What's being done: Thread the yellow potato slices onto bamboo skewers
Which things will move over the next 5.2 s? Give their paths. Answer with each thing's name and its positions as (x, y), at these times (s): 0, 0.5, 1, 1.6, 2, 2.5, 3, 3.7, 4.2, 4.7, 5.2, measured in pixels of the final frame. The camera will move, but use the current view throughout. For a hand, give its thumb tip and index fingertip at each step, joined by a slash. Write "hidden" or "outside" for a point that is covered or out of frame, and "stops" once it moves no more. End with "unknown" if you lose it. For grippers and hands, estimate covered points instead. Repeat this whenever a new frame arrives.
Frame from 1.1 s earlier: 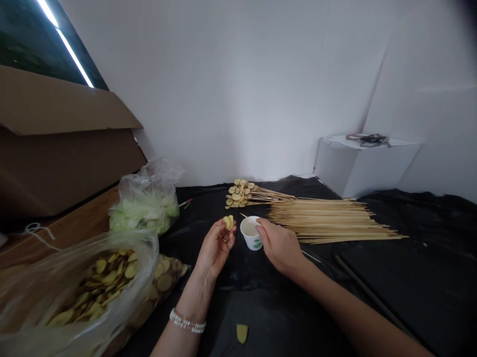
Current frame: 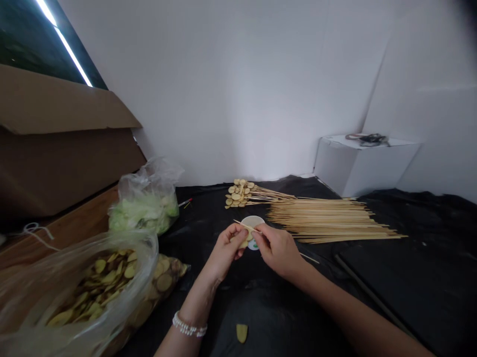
bamboo skewer: (275, 241) (277, 240) (280, 241) (286, 242) (287, 241) (287, 241) (291, 244) (287, 242) (289, 245) (290, 253) (283, 244)
round potato slice: (247, 231) (249, 228) (231, 222) (229, 222) (229, 222) (229, 223) (231, 226) (232, 224) (233, 225) (236, 226) (230, 224)
left hand: (248, 230)/(246, 237) (241, 228)/(243, 228) (233, 223)/(234, 219) (231, 222)/(230, 224) (230, 222)/(230, 225) (230, 222)/(231, 225) (232, 223)/(234, 225) (232, 222)/(235, 229) (236, 223)/(238, 231) (238, 225)/(240, 234) (231, 221)/(234, 225)

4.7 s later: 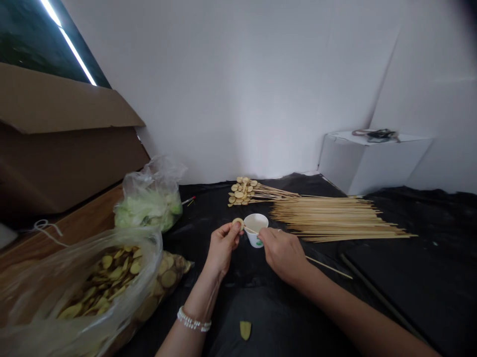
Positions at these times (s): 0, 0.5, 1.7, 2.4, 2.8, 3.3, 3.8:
bamboo skewer: (294, 251) (286, 242) (292, 248) (292, 249) (290, 251) (286, 246) (281, 244)
left hand: (241, 223)/(243, 232) (233, 219)/(237, 223) (237, 221)/(240, 229) (240, 222)/(243, 231) (240, 221)/(244, 229) (232, 219)/(236, 223) (230, 218)/(233, 223)

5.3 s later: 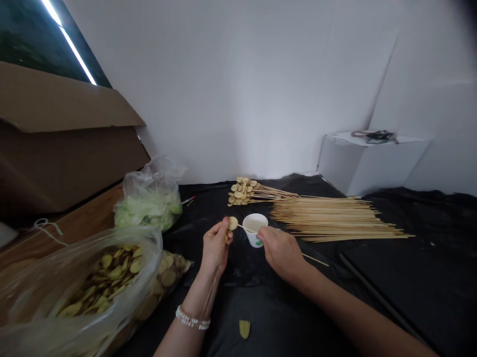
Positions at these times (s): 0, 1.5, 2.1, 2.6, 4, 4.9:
bamboo skewer: (281, 244) (280, 243) (272, 240) stops
round potato slice: (233, 223) (233, 222) (250, 230) stops
half-moon potato slice: hidden hidden hidden (227, 231) (235, 228) (225, 217)
left hand: (231, 219)/(233, 223) (233, 218)/(238, 224) (251, 226)/(256, 237) (220, 223)/(229, 216) (235, 223)/(234, 220) (226, 222)/(225, 220)

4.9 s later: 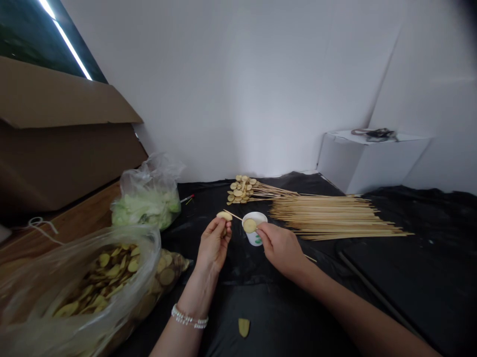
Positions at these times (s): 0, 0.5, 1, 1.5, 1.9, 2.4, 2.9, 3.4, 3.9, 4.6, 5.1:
round potato slice: (250, 225) (249, 227) (249, 228) (249, 230) (249, 231) (249, 232) (250, 230) (251, 230) (251, 229) (240, 229) (243, 225)
half-moon potato slice: (224, 215) (221, 216) (217, 216) (217, 215) (218, 216) (219, 216) (221, 215) (222, 215) (223, 215) (214, 213) (216, 212)
left hand: (225, 220)/(224, 218) (222, 219)/(222, 217) (216, 216)/(219, 213) (216, 216)/(218, 213) (219, 216)/(218, 215) (222, 215)/(220, 215) (224, 216)/(223, 215) (226, 216)/(225, 215) (227, 217)/(228, 216) (219, 214)/(217, 214) (220, 214)/(218, 214)
right hand: (259, 231)/(258, 236) (259, 232)/(258, 238) (261, 234)/(258, 237) (261, 236)/(259, 239) (262, 237)/(258, 240) (262, 238)/(258, 241) (262, 236)/(259, 241) (262, 236)/(259, 241) (262, 235)/(260, 240) (257, 239)/(258, 247) (261, 233)/(261, 241)

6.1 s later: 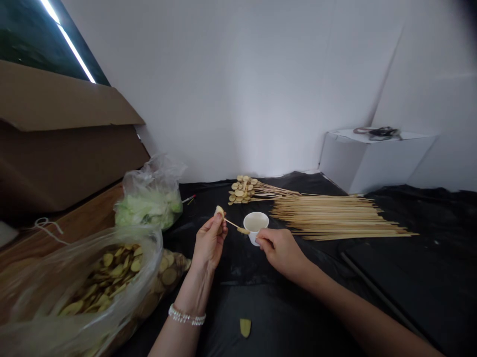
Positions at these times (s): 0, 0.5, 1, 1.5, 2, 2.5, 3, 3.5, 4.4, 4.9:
bamboo skewer: (267, 243) (265, 249) (264, 243) (267, 238) (267, 239) (271, 234) (271, 236) (271, 236) (271, 241) (271, 240)
round potato slice: (243, 231) (242, 233) (243, 231) (246, 227) (247, 227) (254, 222) (253, 224) (252, 226) (251, 230) (251, 230)
half-moon potato slice: (220, 212) (223, 212) (228, 213) (232, 214) (236, 217) (243, 214) (242, 216) (241, 219) (239, 224) (239, 224)
small potato slice: hidden hidden hidden hidden hidden (234, 232) (230, 222) (225, 218) (221, 216) (221, 216)
left hand: (224, 215)/(224, 214) (227, 217)/(228, 215) (233, 218)/(234, 217) (237, 220)/(239, 220) (242, 222)/(243, 222) (233, 219)/(240, 218) (234, 224)/(230, 214) (226, 220)/(223, 212) (221, 219)/(219, 214) (220, 218)/(219, 215)
right hand: (259, 241)/(260, 252) (256, 242)/(257, 254) (257, 239)/(260, 253) (260, 235)/(260, 246) (258, 237)/(261, 247) (259, 231)/(259, 241) (259, 232)/(258, 239) (259, 233)/(258, 241) stops

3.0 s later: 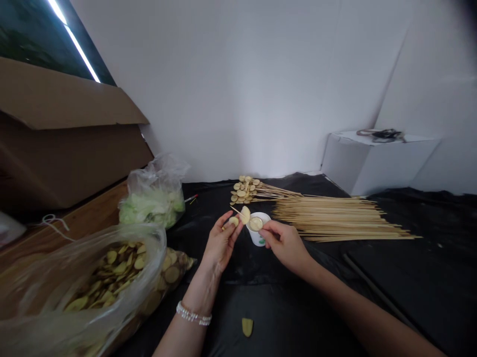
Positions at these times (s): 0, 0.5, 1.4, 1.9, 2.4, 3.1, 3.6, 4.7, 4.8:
bamboo skewer: (274, 236) (274, 236) (273, 240) (273, 240) (274, 241) (273, 243) stops
round potato slice: (256, 224) (255, 225) (254, 230) stops
half-moon potato slice: (245, 215) (244, 218) (242, 224) stops
small potato slice: (233, 221) (228, 217) (224, 215) (224, 215) (224, 216) (225, 216) (226, 216) (230, 216) (230, 216)
left hand: (237, 224)/(233, 213) (229, 220)/(226, 212) (223, 218)/(222, 213) (223, 218)/(221, 214) (224, 217)/(222, 215) (226, 216)/(223, 215) (228, 217)/(225, 215) (233, 218)/(230, 217) (233, 218)/(229, 216)
right hand: (262, 231)/(261, 239) (262, 233)/(261, 241) (262, 236)/(261, 244) (263, 235)/(262, 244) (263, 237)/(263, 246) (262, 239)/(263, 248) (262, 238)/(264, 249) (260, 243)/(263, 254) (261, 241)/(267, 253)

